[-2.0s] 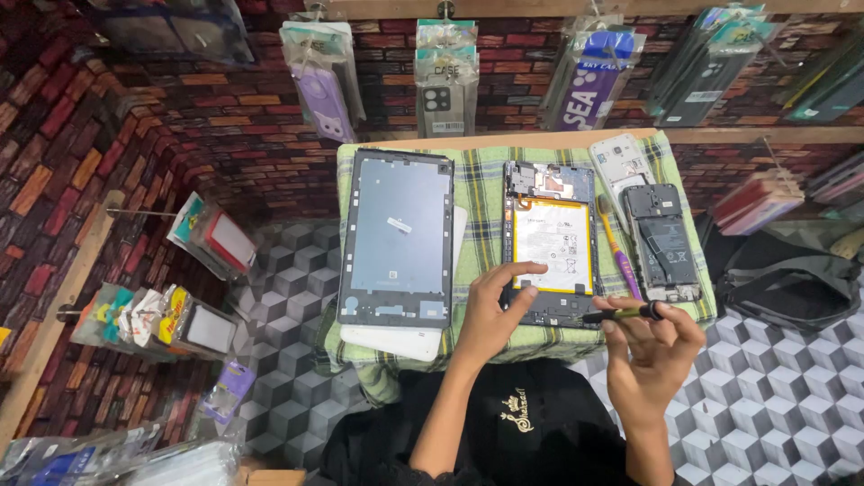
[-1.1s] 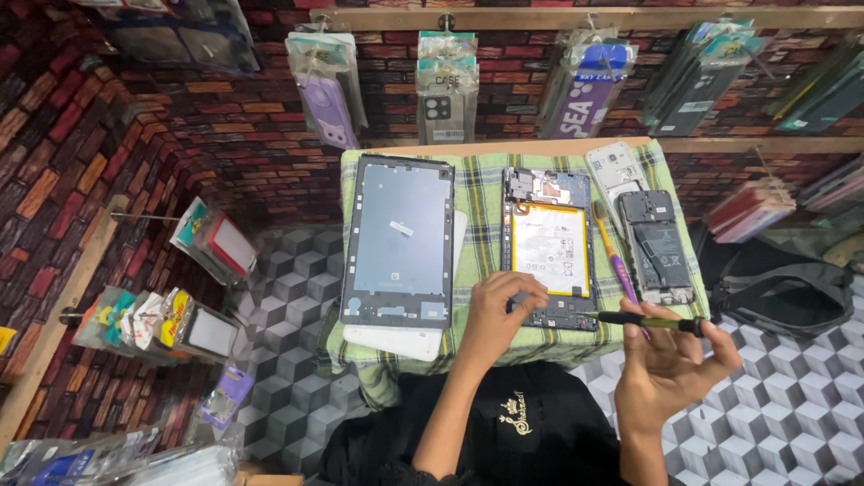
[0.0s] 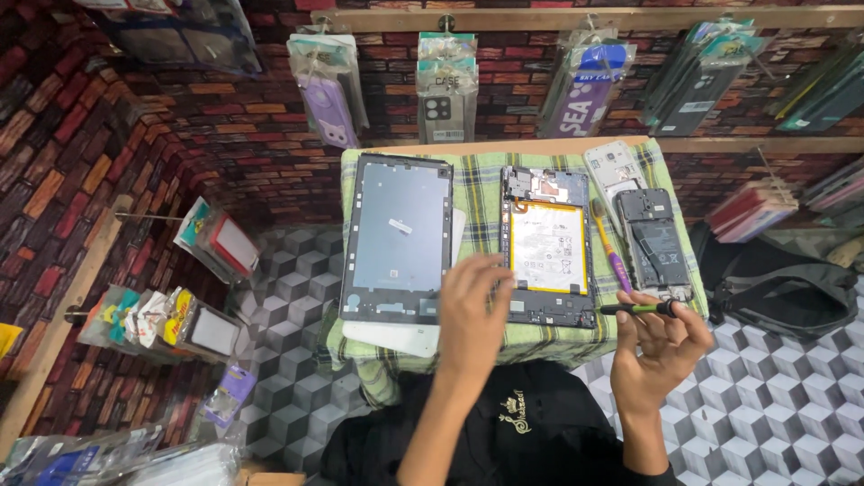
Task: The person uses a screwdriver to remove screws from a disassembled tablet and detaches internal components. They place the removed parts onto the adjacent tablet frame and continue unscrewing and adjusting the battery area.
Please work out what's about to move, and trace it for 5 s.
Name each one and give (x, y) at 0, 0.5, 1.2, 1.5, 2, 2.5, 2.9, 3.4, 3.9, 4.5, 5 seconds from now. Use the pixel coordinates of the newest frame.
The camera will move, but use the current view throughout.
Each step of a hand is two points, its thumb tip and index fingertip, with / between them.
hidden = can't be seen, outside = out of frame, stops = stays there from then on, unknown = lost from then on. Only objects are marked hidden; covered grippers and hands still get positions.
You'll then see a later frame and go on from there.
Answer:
black and green precision screwdriver: (630, 309) (621, 300) (623, 300) (618, 299) (617, 301) (617, 303) (629, 307) (600, 299) (587, 307) stops
left hand: (511, 284)/(507, 277) (508, 274)/(511, 269) (513, 278)/(514, 269) (509, 279)/(509, 262) (509, 278)/(509, 264) (507, 275)/(506, 264) (514, 278)/(511, 264) (540, 309)/(542, 295) (529, 294)/(527, 286) (422, 262)/(416, 254) (521, 286)/(529, 266)
right hand: (623, 315)/(672, 304) (609, 308)/(653, 286) (624, 306)/(664, 285) (617, 308)/(655, 289) (606, 309)/(652, 291) (620, 308)/(657, 291) (620, 313)/(674, 304) (594, 306)/(654, 295) (580, 315)/(632, 301) (577, 319)/(621, 302) (575, 318)/(616, 301)

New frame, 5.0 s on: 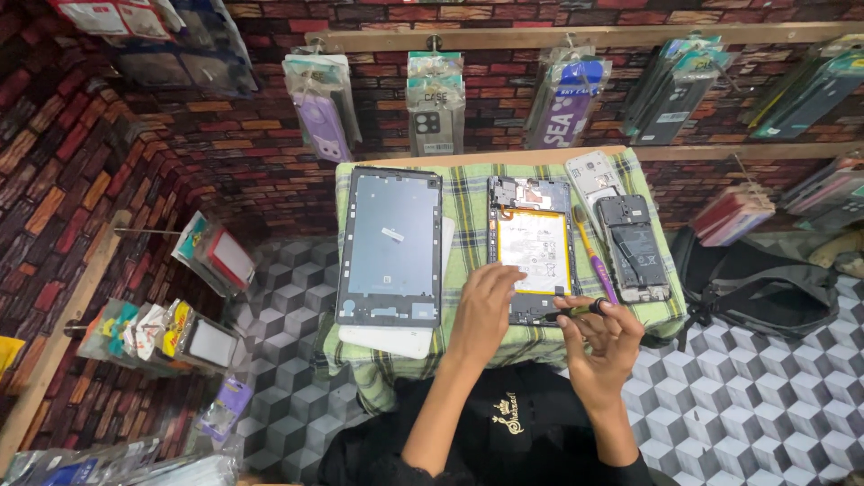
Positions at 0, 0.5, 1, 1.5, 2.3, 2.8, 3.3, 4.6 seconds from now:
black and green precision screwdriver: (570, 312) (569, 314) (574, 303) (553, 304) (533, 301) (534, 300) (538, 307) (524, 311)
left hand: (512, 291)/(519, 272) (493, 278)/(496, 255) (527, 307)/(529, 298) (492, 293)/(489, 285) (489, 299)/(500, 275) (489, 278)/(504, 269) (475, 310)/(508, 276) (480, 304)/(511, 265)
right hand: (564, 320)/(603, 302) (563, 321)/(601, 305) (570, 310)/(621, 299) (546, 312)/(592, 296) (525, 308)/(559, 289) (526, 308)/(559, 283) (533, 315)/(569, 293) (515, 318)/(549, 302)

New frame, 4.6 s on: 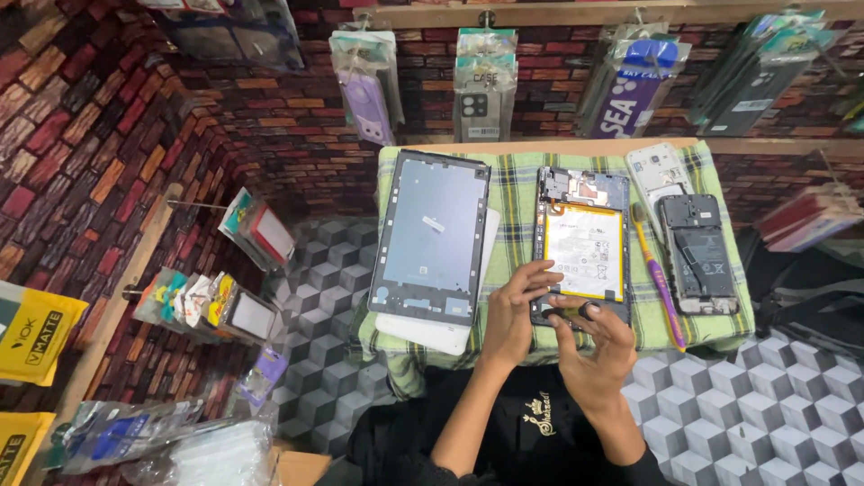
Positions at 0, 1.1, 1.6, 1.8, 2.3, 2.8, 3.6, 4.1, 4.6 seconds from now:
black and green precision screwdriver: (563, 311) (567, 303) (569, 303) (567, 301) (567, 305) (573, 301) (569, 301) (565, 302) (579, 300)
left hand: (517, 300)/(552, 260) (515, 295)/(552, 259) (517, 282)/(548, 260) (518, 279)/(549, 259) (521, 278)/(549, 261) (521, 277)/(549, 262) (522, 273)/(551, 269) (522, 274)/(551, 270) (530, 270)/(552, 269)
right hand: (553, 317)/(591, 303) (561, 311)/(598, 290) (569, 314)/(595, 291) (565, 311)/(595, 291) (559, 320)/(597, 301) (573, 310)/(607, 282) (566, 310)/(601, 288) (559, 310)/(591, 288) (574, 309)/(617, 288)

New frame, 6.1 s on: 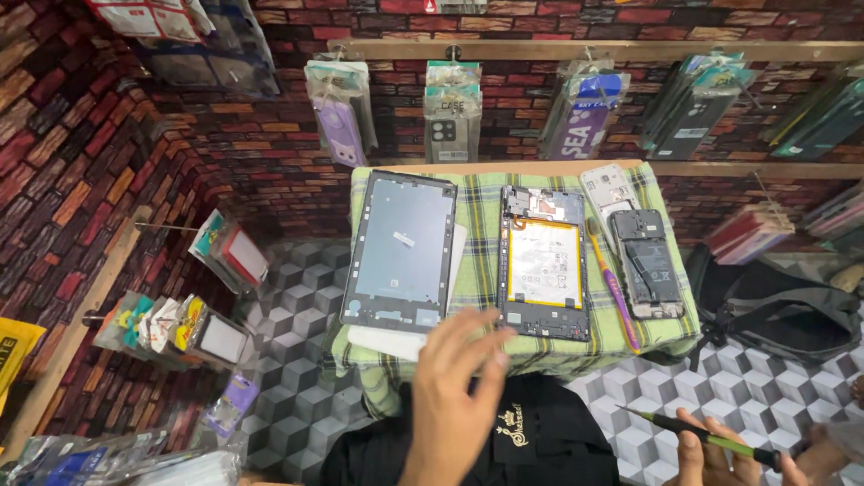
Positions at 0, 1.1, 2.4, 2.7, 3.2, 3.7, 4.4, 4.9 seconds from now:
black and green precision screwdriver: (702, 435) (689, 437) (590, 225) (597, 227) (602, 230) (597, 230) (592, 213) (593, 218)
left hand: (496, 359)/(503, 340) (508, 224)/(504, 205) (510, 233)/(512, 205) (514, 233)/(511, 206) (517, 231)/(510, 212) (522, 231)/(516, 211) stops
right hand: (687, 427)/(704, 433) (672, 432)/(689, 425) (586, 227)/(645, 213) (593, 227)/(649, 217) (585, 231)/(637, 215) (583, 233)/(628, 215) (587, 210)/(623, 198) (588, 217)/(625, 208)

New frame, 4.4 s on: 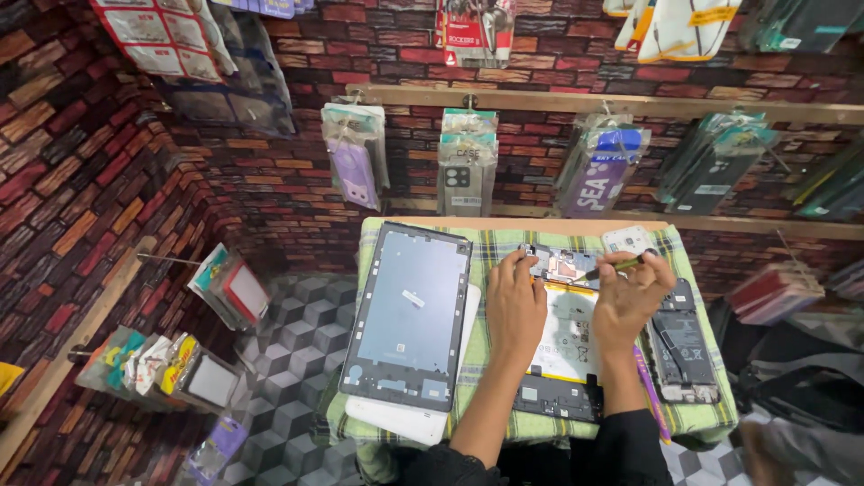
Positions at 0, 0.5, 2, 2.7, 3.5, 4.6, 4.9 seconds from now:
black and green precision screwdriver: (610, 267) (611, 273) (611, 277) (616, 284) (609, 283) (640, 289) (636, 286)
left hand: (539, 281)/(532, 260) (537, 283)/(531, 262) (538, 285)/(532, 263) (540, 284)/(532, 264) (537, 285)/(529, 265) (554, 289)/(551, 283) (556, 308)/(558, 294)
right hand: (604, 264)/(644, 254) (605, 271)/(646, 266) (612, 281)/(650, 268) (624, 290)/(662, 281) (606, 284)/(650, 280) (628, 288)/(688, 295) (624, 286)/(680, 278)

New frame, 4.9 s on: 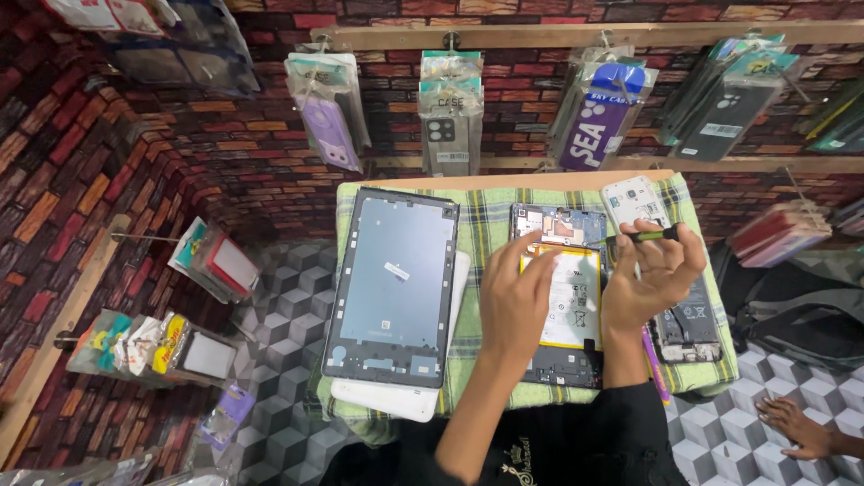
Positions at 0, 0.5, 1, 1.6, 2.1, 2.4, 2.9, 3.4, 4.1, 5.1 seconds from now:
left hand: (551, 266)/(553, 251) (399, 315)/(405, 303) (410, 321)/(406, 299) (547, 249)/(546, 228) (551, 246)/(549, 232) (551, 247)/(550, 232) (558, 248)/(553, 233) (558, 248)/(555, 232) (559, 247)/(556, 234) (572, 252)/(567, 238)
right hand: (623, 238)/(681, 227) (619, 231)/(667, 224) (628, 236)/(675, 226) (631, 244)/(673, 237) (620, 238)/(673, 230) (619, 237)/(669, 229) (621, 234)/(670, 229) (618, 241)/(662, 232) (636, 243)/(679, 234) (626, 244)/(686, 245)

